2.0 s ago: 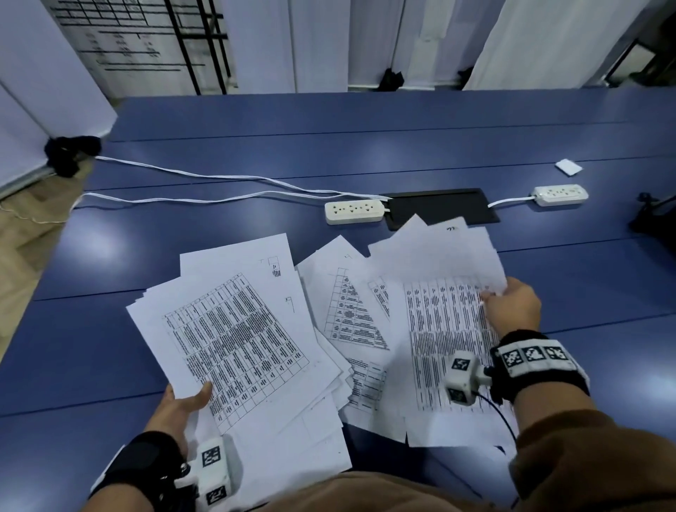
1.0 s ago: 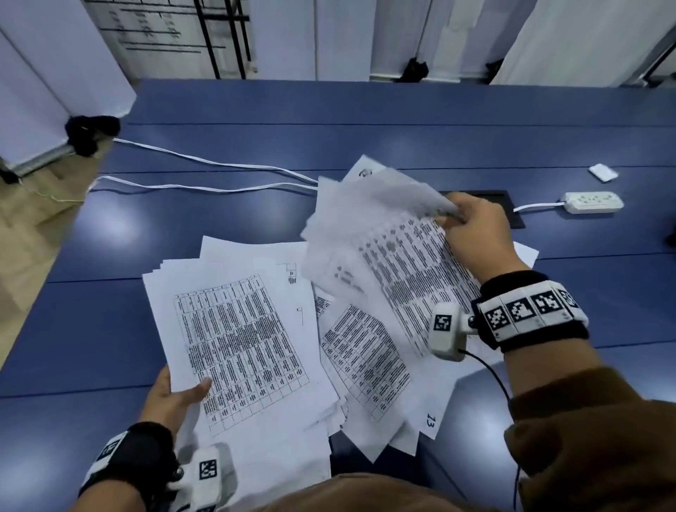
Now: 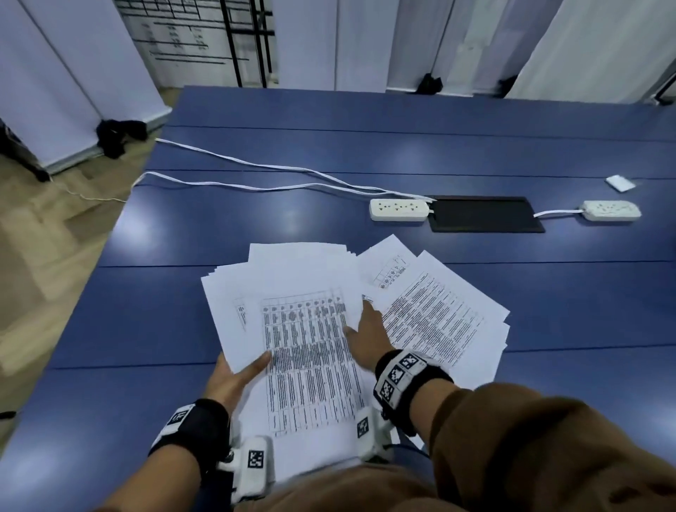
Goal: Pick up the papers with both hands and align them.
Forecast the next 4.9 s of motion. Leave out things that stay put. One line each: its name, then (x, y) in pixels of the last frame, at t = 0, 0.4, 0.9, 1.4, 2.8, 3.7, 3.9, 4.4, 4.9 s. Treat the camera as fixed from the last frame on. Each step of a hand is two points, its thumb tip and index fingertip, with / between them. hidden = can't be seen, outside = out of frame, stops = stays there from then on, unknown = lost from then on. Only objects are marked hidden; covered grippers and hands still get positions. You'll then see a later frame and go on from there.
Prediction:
stack of printed papers: (296, 354) (290, 350) (290, 350) (290, 349) (283, 348) (327, 361) (321, 365) (362, 338) (371, 335)
bunch of printed sheets: (435, 317) (423, 320) (424, 322) (421, 321) (414, 341) (436, 255) (389, 322) hidden hidden
left hand: (271, 349)/(250, 334) (275, 372)/(243, 337) (273, 369)/(242, 338) (272, 369)/(241, 335) (260, 369)/(241, 343) (309, 372)/(289, 344) (313, 346)/(296, 339) (338, 332)/(313, 319) (337, 326)/(319, 305)
right hand: (347, 324)/(363, 303) (432, 330)/(482, 345) (424, 342)/(484, 350) (458, 335)/(471, 336) (415, 328)/(442, 289) (486, 239)/(499, 220) (430, 296)/(441, 287) (407, 324)/(413, 298) (409, 319)/(432, 304)

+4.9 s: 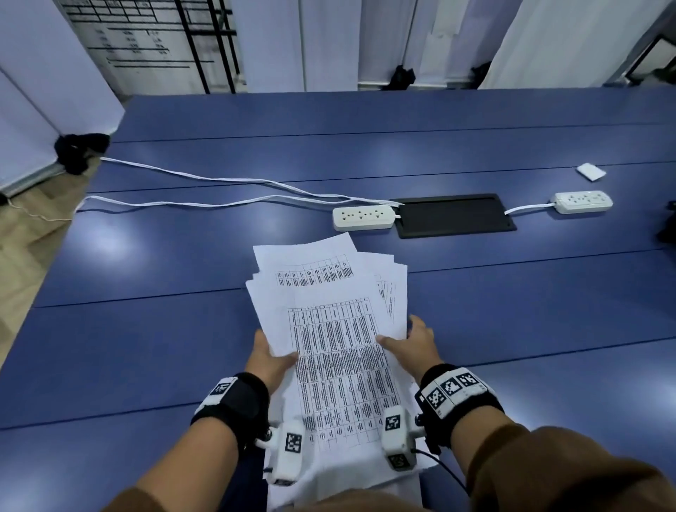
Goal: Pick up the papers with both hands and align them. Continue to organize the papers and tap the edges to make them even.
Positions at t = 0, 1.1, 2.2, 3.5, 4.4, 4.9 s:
stack of printed papers: (336, 359) (355, 256) (366, 243) (360, 288) (347, 269) (341, 291)
left hand: (298, 353)/(279, 331) (311, 299)/(298, 263) (316, 273)/(300, 240) (327, 285)/(313, 233) (301, 262)/(286, 210) (307, 279)/(297, 229)
right hand: (376, 338)/(402, 318) (404, 295)/(413, 269) (408, 268)/(418, 240) (396, 292)/(403, 250) (393, 259)/(402, 224) (403, 249)/(429, 200)

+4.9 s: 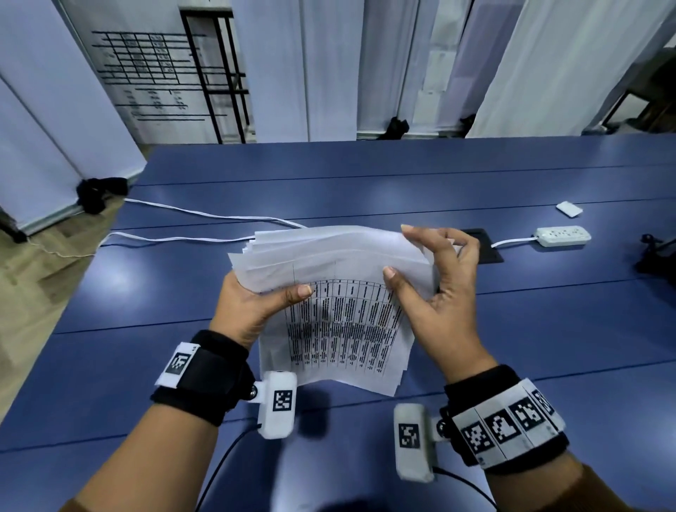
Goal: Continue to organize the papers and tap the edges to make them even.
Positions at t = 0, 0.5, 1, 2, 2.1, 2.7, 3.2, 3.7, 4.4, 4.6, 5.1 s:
stack of printed papers: (338, 306) (339, 310) (340, 321) (347, 323) (346, 308) (342, 303) (345, 305) (341, 304) (349, 307) (347, 305) (353, 304)
left hand: (310, 294)/(302, 255) (304, 291)/(292, 254) (299, 300)/(288, 263) (317, 337)/(306, 300) (313, 323)/(306, 288) (311, 292)/(303, 260) (317, 279)/(292, 246) (294, 226)/(286, 244) (240, 270)/(275, 243) (281, 293)/(278, 246) (324, 291)/(301, 248)
right hand: (390, 271)/(408, 230) (381, 288)/(396, 247) (386, 304)/(438, 241) (377, 342)/(377, 309) (380, 334)/(382, 301) (378, 295)/(385, 269) (380, 294)/(391, 262) (377, 291)/(400, 258) (398, 280)/(404, 263) (395, 279)/(401, 260) (390, 311)/(396, 279)

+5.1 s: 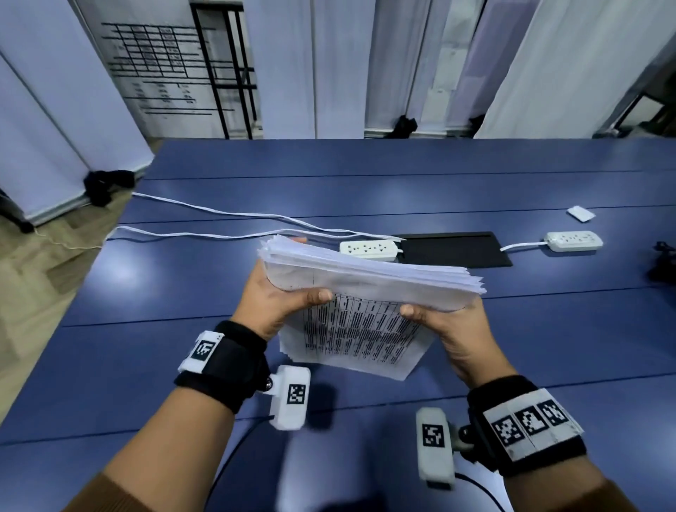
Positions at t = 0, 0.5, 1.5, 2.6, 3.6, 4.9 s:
stack of printed papers: (363, 308) (356, 277) (354, 317) (348, 306) (340, 328) (335, 333)
left hand: (334, 294)/(310, 249) (323, 265)/(306, 232) (326, 299)/(315, 259) (279, 328)/(268, 300) (267, 338)/(264, 303) (275, 349)/(267, 319)
right hand: (401, 316)/(408, 284) (389, 275)/(394, 255) (388, 321)/(395, 287) (419, 323)/(430, 299) (416, 339)/(417, 308) (400, 347)/(404, 321)

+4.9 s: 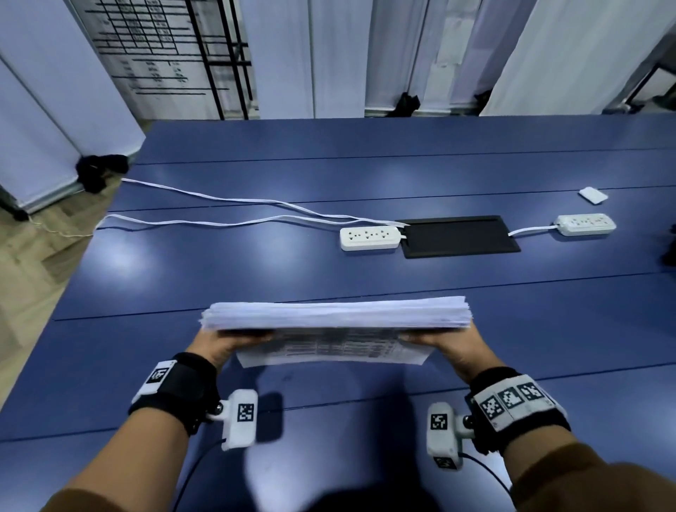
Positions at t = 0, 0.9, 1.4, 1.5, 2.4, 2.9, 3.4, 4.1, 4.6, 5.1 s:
stack of printed papers: (336, 327) (346, 340) (340, 345) (343, 356) (334, 299) (336, 274) (336, 271) (330, 307) (331, 315) (336, 328)
left hand: (271, 347)/(264, 313) (275, 380)/(282, 349) (271, 363)/(281, 354) (278, 384)/(285, 366) (278, 328)/(265, 303) (273, 300)/(268, 285) (272, 295)/(264, 280) (229, 274)/(233, 289) (228, 276)/(221, 285) (264, 320)/(258, 300)
right hand: (404, 342)/(409, 314) (421, 316)/(419, 297) (417, 349)/(406, 339) (412, 360)/(404, 349) (400, 329)/(404, 313) (401, 305)/(406, 288) (404, 301)/(407, 286) (407, 309)/(426, 273) (427, 317)/(430, 294) (413, 338)/(417, 311)

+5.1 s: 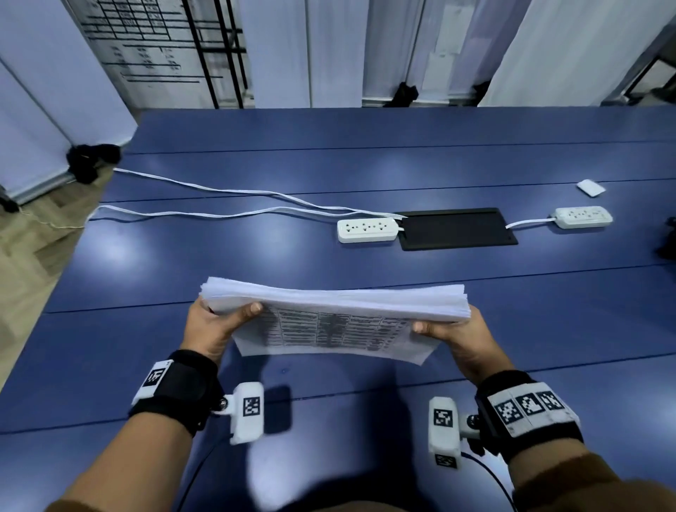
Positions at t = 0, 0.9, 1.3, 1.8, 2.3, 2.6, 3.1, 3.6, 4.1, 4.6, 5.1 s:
stack of printed papers: (334, 321) (330, 306) (334, 317) (336, 318) (335, 307) (339, 321) (336, 321) (334, 302) (336, 311) stops
left hand: (262, 313)/(255, 293) (276, 323)/(261, 290) (260, 322)/(251, 291) (272, 336)/(265, 301) (269, 318)/(264, 295) (273, 332)/(271, 305) (279, 339)/(267, 317) (275, 331)/(267, 310) (273, 326)/(264, 294) (271, 332)/(263, 296) (274, 332)/(265, 298)
right hand: (411, 331)/(415, 304) (398, 323)/(404, 297) (411, 323)/(415, 299) (405, 327)/(408, 296) (405, 324)/(409, 295) (403, 337)/(406, 308) (401, 343)/(404, 326) (403, 339)/(406, 321) (413, 309)/(454, 257) (419, 306)/(432, 274) (419, 309)/(428, 280)

